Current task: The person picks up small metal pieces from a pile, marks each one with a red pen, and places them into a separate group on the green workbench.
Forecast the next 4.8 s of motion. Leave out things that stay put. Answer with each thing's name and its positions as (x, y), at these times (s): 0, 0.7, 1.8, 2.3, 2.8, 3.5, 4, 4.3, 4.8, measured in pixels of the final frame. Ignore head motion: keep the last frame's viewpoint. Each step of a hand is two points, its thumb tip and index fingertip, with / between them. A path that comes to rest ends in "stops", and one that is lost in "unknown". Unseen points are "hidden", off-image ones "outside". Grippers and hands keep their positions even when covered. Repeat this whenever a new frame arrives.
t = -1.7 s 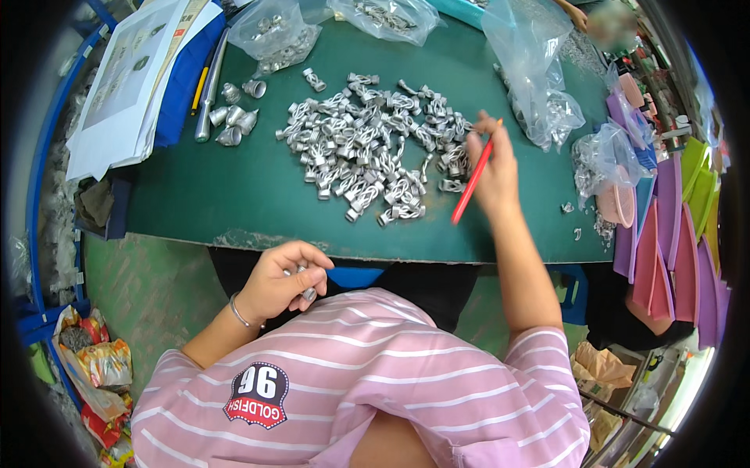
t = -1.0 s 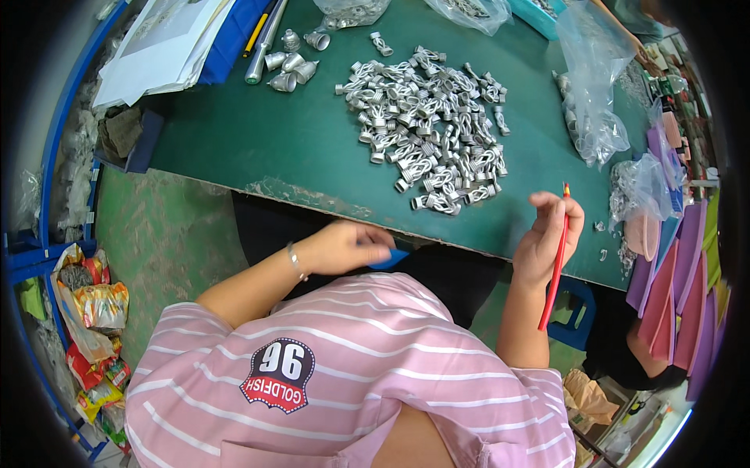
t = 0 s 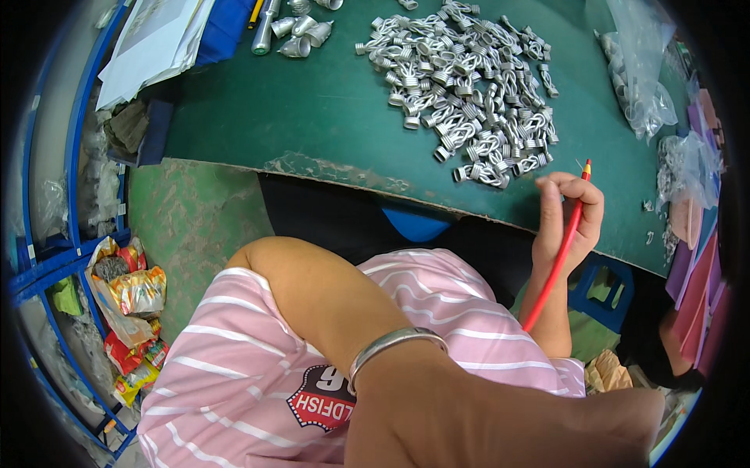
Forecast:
red pencil: (560, 250) (535, 240) (550, 249) (527, 220) (567, 252) (544, 260) (520, 255) (505, 204) (556, 231)
silver openwork metal piece: hidden (527, 171) (527, 171) (533, 170) (508, 200) (509, 203) (450, 194) (440, 167) (462, 175)
silver openwork metal piece: (480, 174) (480, 174) (480, 174) (480, 174) (480, 174) (480, 174) (480, 174) (476, 172) (512, 170)
left hand: outside outside outside (458, 207)/(460, 176) (478, 212)/(486, 184) (478, 208)/(486, 187) (451, 166)/(479, 174) (460, 176)/(451, 156) (488, 193)/(489, 155)
right hand: (549, 186)/(564, 187) (518, 193)/(533, 184) (539, 191)/(558, 194) (516, 188)/(542, 187) (534, 198)/(551, 201) (512, 220)/(563, 220) (517, 200)/(538, 224) (494, 171)/(521, 180) (540, 163)/(560, 178)

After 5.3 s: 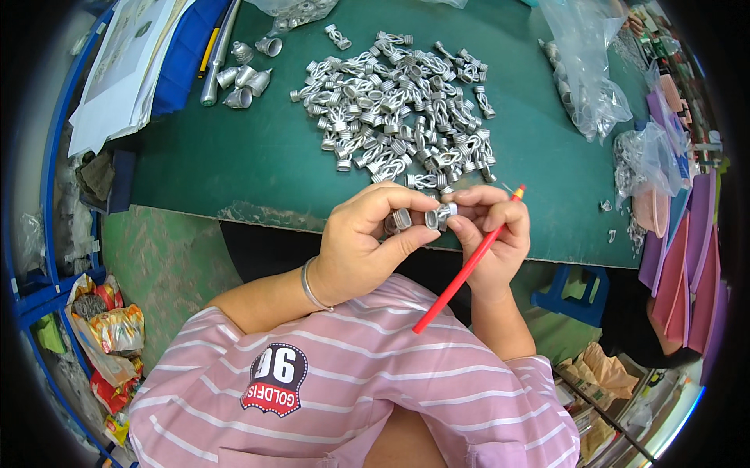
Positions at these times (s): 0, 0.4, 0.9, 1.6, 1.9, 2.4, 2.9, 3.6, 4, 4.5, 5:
red pencil: (471, 261) (473, 282) (461, 259) (481, 275) (467, 273) (461, 287) (439, 235) (456, 273) (453, 280) (423, 223) (497, 253)
silver openwork metal piece: (397, 220) (398, 214) (366, 217) (377, 226) (378, 231) (379, 229) hidden hidden hidden hidden hidden
silver openwork metal piece: (441, 215) (443, 223) (378, 214) (391, 225) (393, 230) hidden hidden hidden hidden hidden hidden
silver openwork metal piece: hidden hidden (429, 216) (427, 232) (433, 228) (390, 250) hidden hidden hidden hidden hidden
silver openwork metal piece: hidden hidden (418, 201) (418, 201) (418, 201) (418, 201) (414, 203) (425, 233) (428, 223) (361, 214) (373, 218)
silver openwork metal piece: (422, 181) (422, 181) (422, 181) (422, 181) (422, 181) (422, 181) (422, 181) (422, 181) (422, 181) (411, 187) (424, 210)
left hand: (426, 229)/(429, 202) (420, 215)/(434, 208) (404, 219)/(402, 205) (414, 243)/(416, 216) (416, 243)/(419, 217) (389, 226)/(416, 222) (343, 199)/(358, 196) (412, 248)/(414, 224) (402, 222)/(412, 214) (351, 172)/(364, 175) (407, 230)/(404, 209)
right hand: (452, 221)/(488, 222) (444, 245)/(498, 258) (446, 230)/(474, 236) (453, 230)/(478, 233) (446, 234)/(478, 236) (436, 234)/(472, 246) (442, 212)/(447, 214) (438, 234)/(467, 232) (429, 246)/(476, 251) (423, 198)/(430, 197) (453, 199)/(474, 197)

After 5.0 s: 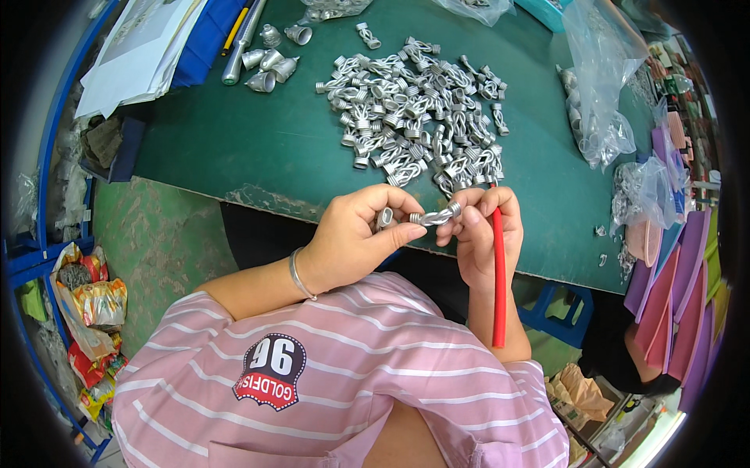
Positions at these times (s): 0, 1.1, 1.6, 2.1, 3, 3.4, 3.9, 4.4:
red pencil: (499, 264) (410, 229) (435, 237) (446, 256) (455, 290) (437, 226) (467, 263) (451, 260)
silver openwork metal piece: (384, 218) (337, 184) (373, 206) (371, 215) (367, 247) hidden hidden hidden
silver openwork metal piece: (436, 216) (349, 209) hidden hidden (382, 242) hidden hidden hidden
silver openwork metal piece: hidden (397, 183) (420, 189) (422, 210) (399, 236) hidden hidden hidden
silver openwork metal piece: hidden hidden hidden (417, 185) (417, 185) (418, 185) (429, 203) (440, 204)
left hand: (416, 233)/(416, 213) (362, 172)/(364, 175) (406, 213)/(407, 197) (406, 222)/(413, 213) (403, 211)/(421, 212) (355, 203)/(371, 207) (381, 281)/(395, 263) (417, 219)/(420, 196)
right hand: (464, 208)/(483, 209) (402, 200)/(419, 195) (428, 205)/(448, 212) (444, 208)/(465, 209) (435, 229)/(475, 237) (439, 201)/(453, 202) (455, 201)/(475, 208) (450, 219)/(485, 229)

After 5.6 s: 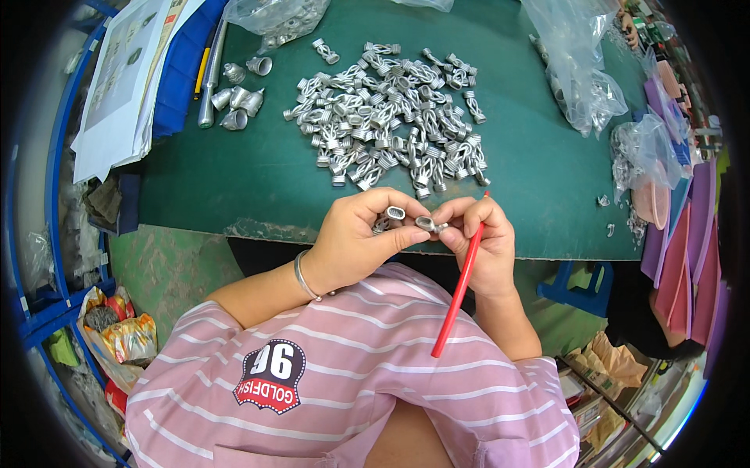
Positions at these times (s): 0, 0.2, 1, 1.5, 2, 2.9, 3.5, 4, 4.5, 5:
red pencil: (463, 277) (450, 266) (448, 222) (478, 257) (453, 262) (438, 228) (453, 264) (447, 286) (454, 287) (440, 227)
silver openwork metal piece: (391, 216) (388, 218) (372, 199) (377, 199) (383, 213) (369, 193) (382, 211) (383, 215) (375, 229) (348, 268)
silver openwork metal piece: (430, 225) (433, 220) (397, 215) (375, 213) (381, 226) (365, 205) (379, 225) (378, 225) (372, 239) hidden
silver openwork metal piece: hidden hidden (444, 179) (445, 191) (430, 216) (413, 216) (400, 216) (397, 218) (388, 232) hidden
silver openwork metal piece: hidden hidden hidden hidden hidden (435, 178) (428, 216) (432, 231) (433, 234) (364, 266)
left hand: (419, 237)/(420, 213) (420, 230)/(422, 209) (400, 209)/(393, 201) (412, 216)/(412, 188) (419, 230)/(424, 208) (400, 201)/(400, 193) (418, 226)/(417, 206) (412, 222)/(419, 213) (405, 236)/(406, 231) (370, 241)/(375, 240)
right hand: (445, 230)/(471, 230) (439, 232)/(474, 234) (445, 189)/(468, 195) (464, 198)/(485, 202) (440, 228)/(476, 222) (438, 188)/(460, 196) (439, 221)/(470, 221) (430, 243)/(478, 252) (452, 242)/(479, 246) (440, 195)/(459, 202)

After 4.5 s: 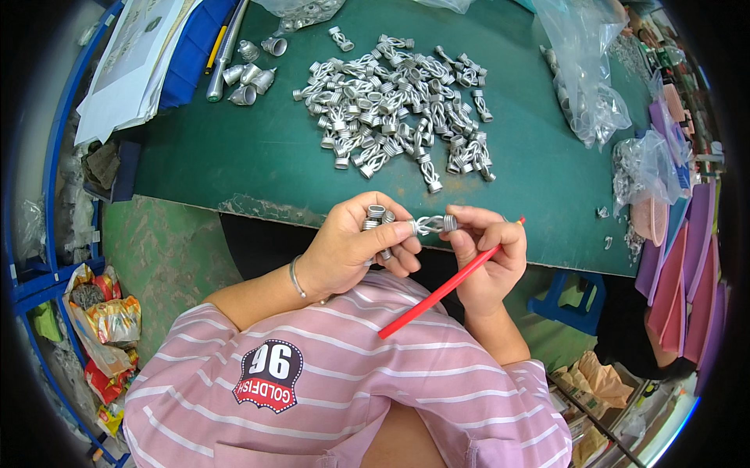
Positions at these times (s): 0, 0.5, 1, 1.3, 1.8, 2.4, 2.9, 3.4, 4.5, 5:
red pencil: (451, 282) (440, 221) (495, 271) (462, 269) (456, 237) (452, 211) (481, 268) (449, 262) (467, 246) (459, 270)
silver openwork metal piece: (375, 214) (341, 259) hidden hidden hidden hidden hidden hidden hidden hidden
silver openwork metal piece: (434, 225) (358, 259) hidden hidden hidden hidden hidden hidden hidden hidden
silver openwork metal piece: (430, 174) (435, 170) (441, 208) (430, 219) (380, 225) (376, 200) (376, 204) (375, 220) (375, 203) (381, 221)
silver openwork metal piece: hidden hidden hidden hidden hidden (456, 166) (433, 200) (425, 217) hidden hidden
silver openwork metal piece: hidden hidden hidden hidden hidden hidden (447, 169) (447, 169) (454, 180) (428, 219)
left hand: (405, 225)/(406, 221) (366, 234)/(372, 233) (374, 261)/(380, 250) (405, 240)/(406, 219) (396, 194)/(418, 208) (401, 204)/(399, 200) (411, 213)/(414, 188) (411, 235)/(416, 211) (415, 210)/(411, 179) (421, 237)/(426, 209)
right hand: (452, 235)/(480, 242) (442, 190)/(462, 197) (465, 212)/(488, 215) (446, 226)/(482, 224) (454, 188)/(487, 203) (449, 176)/(476, 182) (451, 212)/(484, 210) (437, 220)/(467, 223) (466, 189)/(488, 205) (440, 221)/(470, 226)

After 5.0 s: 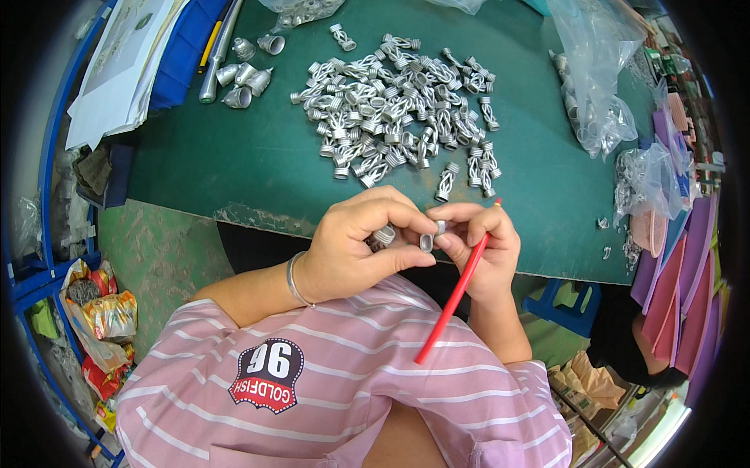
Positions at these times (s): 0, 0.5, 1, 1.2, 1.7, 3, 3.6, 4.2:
red pencil: (459, 285) (480, 321) (463, 237) (501, 272) (487, 289) (462, 260) (469, 264) (447, 280)
silver openwork metal piece: (382, 236) (375, 253) (343, 259) hidden hidden hidden hidden hidden
silver openwork metal piece: (431, 236) (406, 235) (359, 257) hidden hidden hidden hidden hidden
silver openwork metal piece: (446, 181) (446, 181) (457, 185) (448, 211) (441, 223) (360, 224) (365, 216) (371, 213)
silver openwork metal piece: hidden hidden hidden hidden hidden (442, 183) (448, 197) (431, 218)
left hand: (423, 253)/(430, 226) (410, 212)/(432, 218) (365, 237)/(372, 242) (348, 199)/(363, 196) (374, 273)/(381, 263) (370, 184)/(383, 203) (401, 232)/(406, 200) (408, 225)/(414, 199)
right hand: (442, 235)/(473, 241) (449, 262)/(493, 257) (474, 189)/(492, 202) (479, 208)/(498, 216) (462, 226)/(486, 227) (465, 194)/(480, 201) (476, 193)/(496, 207) (435, 243)/(483, 243)

